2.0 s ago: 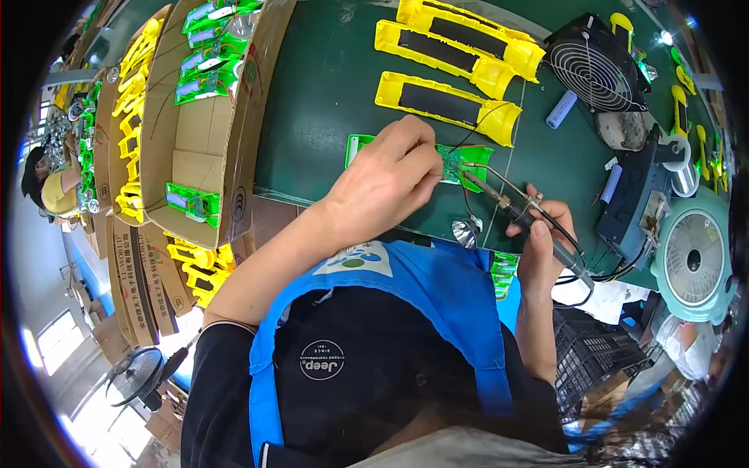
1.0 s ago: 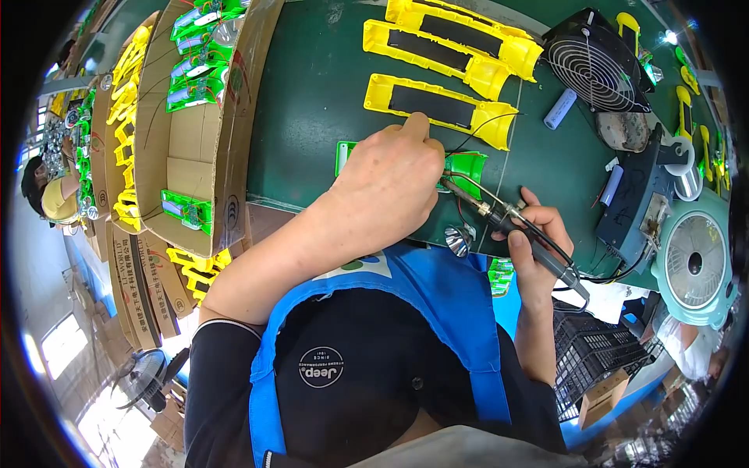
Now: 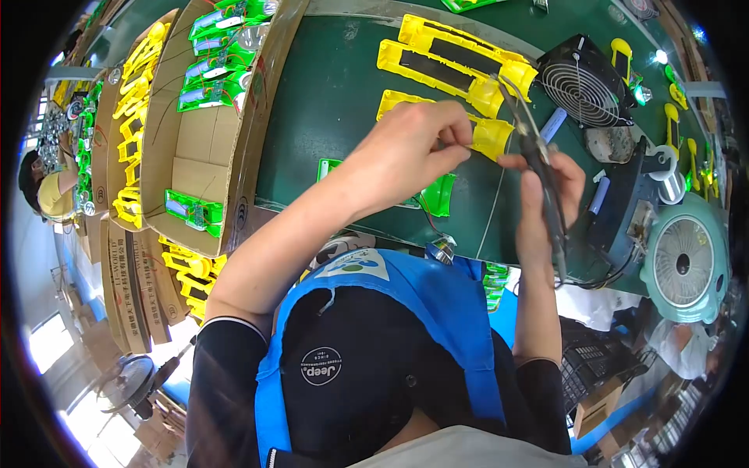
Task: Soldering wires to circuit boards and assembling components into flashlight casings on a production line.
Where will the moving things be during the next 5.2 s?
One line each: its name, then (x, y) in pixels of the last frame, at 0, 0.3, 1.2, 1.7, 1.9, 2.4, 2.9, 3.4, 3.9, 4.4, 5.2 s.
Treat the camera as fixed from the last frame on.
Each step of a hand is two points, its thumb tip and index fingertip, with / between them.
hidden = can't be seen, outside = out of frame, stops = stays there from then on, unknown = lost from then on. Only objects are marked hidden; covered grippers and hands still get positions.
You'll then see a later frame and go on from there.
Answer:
soldering iron: (536, 164) (489, 168) (500, 177) (499, 179) (516, 183) (523, 189) (524, 188) (525, 168) (551, 201) (536, 191) (554, 206)
yellow casing with black panel: (447, 122) (443, 136) (449, 163) (448, 164) (451, 165) (453, 159) (452, 159) (464, 165) (439, 168) stops
left hand: (461, 152)/(457, 142) (402, 135)/(408, 126) (410, 135)/(406, 138) (408, 134)/(407, 140) (407, 133)/(406, 139) (403, 131)/(398, 138) (406, 135)/(404, 135) (450, 182)/(453, 180) (442, 173)/(442, 173) unknown
right hand: (525, 174)/(548, 155) (473, 164)/(486, 146) (505, 168)/(503, 165) (501, 171)/(500, 167) (521, 181)/(521, 172) (534, 198)/(536, 184) (534, 195)/(536, 182) (535, 179)/(536, 161) (564, 199)/(552, 189) (533, 185)/(532, 178) (565, 213)/(564, 195)

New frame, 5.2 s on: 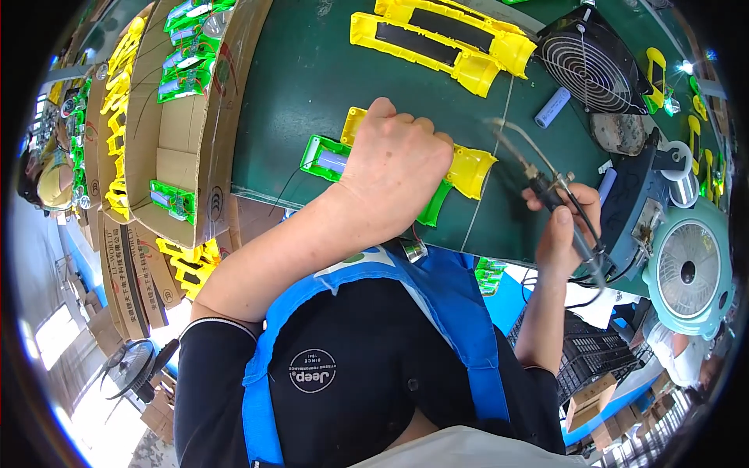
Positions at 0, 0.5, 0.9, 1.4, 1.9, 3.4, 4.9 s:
soldering iron: (550, 199) (506, 190) (520, 184) (529, 209) (506, 209) (509, 217) (566, 199)
green casing with circuit board: (374, 178) (374, 178) (374, 178) (374, 178) (389, 195) (388, 195) outside
yellow casing with black panel: (421, 152) (418, 150) (407, 133) (407, 133) (407, 133) (407, 133) outside
left hand: (416, 160)/(419, 159) (420, 158)/(422, 155) (312, 198)/(290, 150) (342, 181)/(360, 173) (377, 190)/(379, 191) (383, 191)/(382, 190) outside
right hand: (561, 209)/(562, 187) (499, 205)/(519, 184) (520, 198)/(536, 178) (545, 220)/(538, 197) (514, 201)/(509, 193) (519, 212)/(515, 198) (578, 213)/(577, 190)

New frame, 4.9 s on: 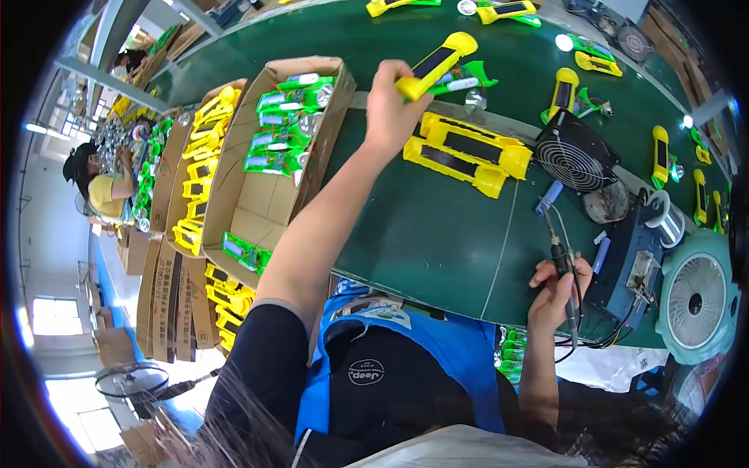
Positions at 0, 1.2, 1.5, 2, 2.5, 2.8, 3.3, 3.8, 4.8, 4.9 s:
soldering iron: (563, 267) (486, 232) (519, 224) (572, 290) (522, 297) (521, 304) (515, 303) (527, 297) (504, 248) (506, 254)
yellow casing with black panel: (434, 66) (421, 74) (421, 74) hidden hidden hidden hidden hidden hidden hidden
green casing with circuit board: (246, 253) (254, 255) (245, 233) (438, 247) (452, 255) (444, 251) (444, 250) (443, 251) (407, 249) (407, 249)
yellow casing with black panel: (453, 164) (453, 164) (453, 164) (453, 164) (453, 164) (453, 164) (453, 164) (453, 164) (462, 217) (464, 225)
left hand: (426, 98)/(407, 76) (236, 247)/(242, 237) (228, 237)/(232, 217) (412, 247)/(426, 227) (452, 247)/(453, 240) (450, 260)/(451, 257) (450, 257)/(450, 255) (449, 256)/(449, 253) (420, 219)/(419, 219) (419, 218)/(418, 217)
right hand: (572, 274)/(572, 258) (475, 237)/(488, 214) (513, 245)/(530, 217) (580, 311)/(584, 290) (530, 294)/(532, 286) (529, 301)/(532, 295) (517, 302)/(525, 297) (538, 304)/(541, 294) (490, 243)/(502, 228) (495, 252)/(508, 237)

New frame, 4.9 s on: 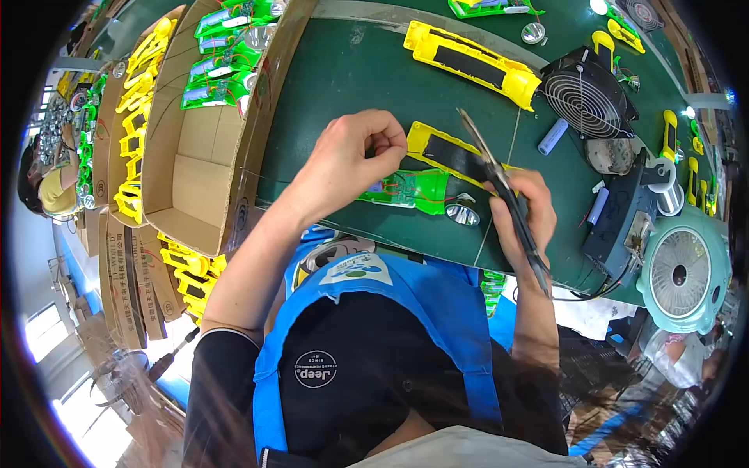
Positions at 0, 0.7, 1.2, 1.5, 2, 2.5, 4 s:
soldering iron: (507, 197) (510, 187) (508, 189) (522, 193) (522, 198) (542, 189) (548, 219)
yellow casing with black panel: (456, 158) (460, 168) (459, 169) (461, 169) (462, 166) (467, 168) (444, 171)
left hand: (402, 148)/(400, 146) (422, 139)/(417, 140) (422, 137)/(420, 139) (421, 136)/(420, 138) (421, 137)/(417, 141) (425, 173)/(432, 168) (447, 182)/(448, 179)
right hand: (493, 193)/(511, 177) (514, 178)/(513, 175) (509, 180)/(509, 175) (529, 187)/(526, 181) (531, 202)/(532, 190) (547, 202)/(554, 184) (547, 216)/(549, 208)

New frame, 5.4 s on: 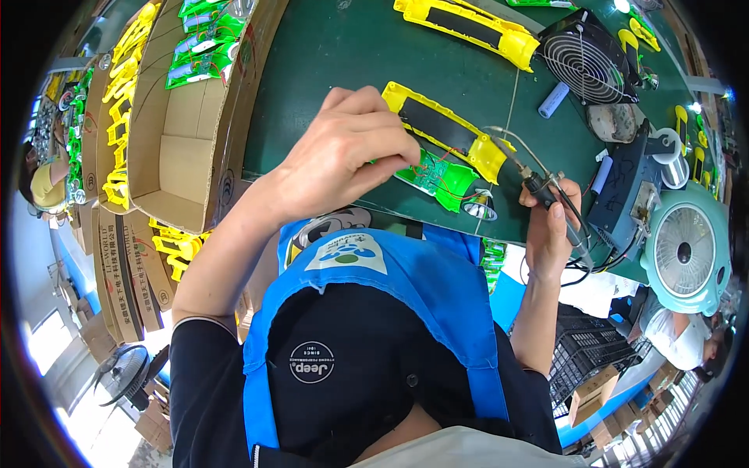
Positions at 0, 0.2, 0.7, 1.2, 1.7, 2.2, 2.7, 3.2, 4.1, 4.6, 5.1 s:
soldering iron: (543, 194) (536, 201) (532, 203) (527, 215) (520, 216) (536, 215) (560, 206) (563, 206) (550, 203) (487, 123) (545, 146)
green casing with circuit board: (419, 172) (419, 172) (429, 186) (417, 181) (416, 183) (415, 176) (412, 181) (436, 46) outside stops
yellow casing with black panel: (442, 128) (442, 128) (442, 128) (442, 128) (442, 128) (442, 128) (435, 135) (400, 22) outside stops
yellow casing with black panel: (467, 27) (467, 27) (467, 27) (467, 27) (467, 27) (467, 27) (467, 27) (467, 27) (447, 112) (442, 84) (454, 72)
green casing with circuit board: hidden hidden hidden hidden hidden hidden hidden hidden hidden (225, 1) (302, 107)
left hand: (394, 160)/(408, 154) (411, 176)/(415, 174) (416, 188)/(420, 184) (419, 187)/(419, 184) (420, 185)/(418, 183) (422, 180)/(418, 180) (400, 116)/(411, 97) (375, 77)/(355, 40) (401, 132)/(405, 120) (210, 14)/outside (254, 135)/(256, 79)
right hand: (556, 204)/(550, 183) (543, 198)/(536, 185) (542, 195)/(533, 189) (528, 208)/(526, 199) (519, 211)/(520, 200) (549, 212)/(539, 199) (584, 218)/(569, 203) (584, 217)/(568, 204) (560, 224)/(560, 197) (476, 130)/(493, 112) (548, 161)/(552, 141)

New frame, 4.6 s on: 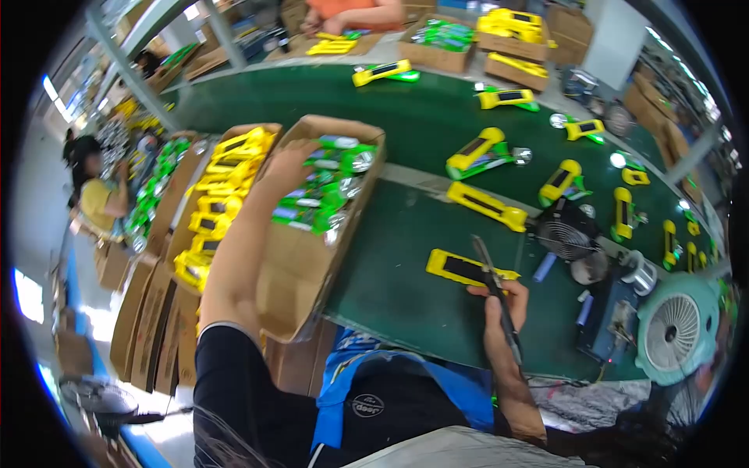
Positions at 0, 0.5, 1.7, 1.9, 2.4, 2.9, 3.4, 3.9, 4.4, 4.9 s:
soldering iron: (496, 292) (532, 301) (516, 349) (514, 349) (524, 345) (530, 312) (533, 289) (515, 304) (519, 309) (516, 311)
yellow casing with black panel: (470, 270) (478, 264) (478, 264) (478, 264) (478, 264) (478, 264) (478, 264) (482, 294) stops
green casing with circuit board: (322, 164) (385, 277) (454, 309) (454, 310) (453, 310) (453, 311) (428, 311) (438, 314) stops
left hand: (307, 168)/(315, 145) (350, 287)/(365, 254) (454, 314)/(459, 311) (456, 313)/(458, 310) (457, 311)/(458, 309) (455, 312)/(458, 310) (483, 328)/(484, 321) (442, 283)/(444, 278) (452, 293)/(454, 290) (450, 293)/(452, 289)
right hand: (490, 298)/(500, 285) (533, 311)/(538, 297) (518, 346)/(522, 342) (517, 346)/(521, 343) (526, 346)/(529, 340) (529, 318)/(538, 307) (530, 295)/(539, 282) (506, 309)/(517, 297) (522, 299)/(520, 299) (517, 305)/(517, 301)

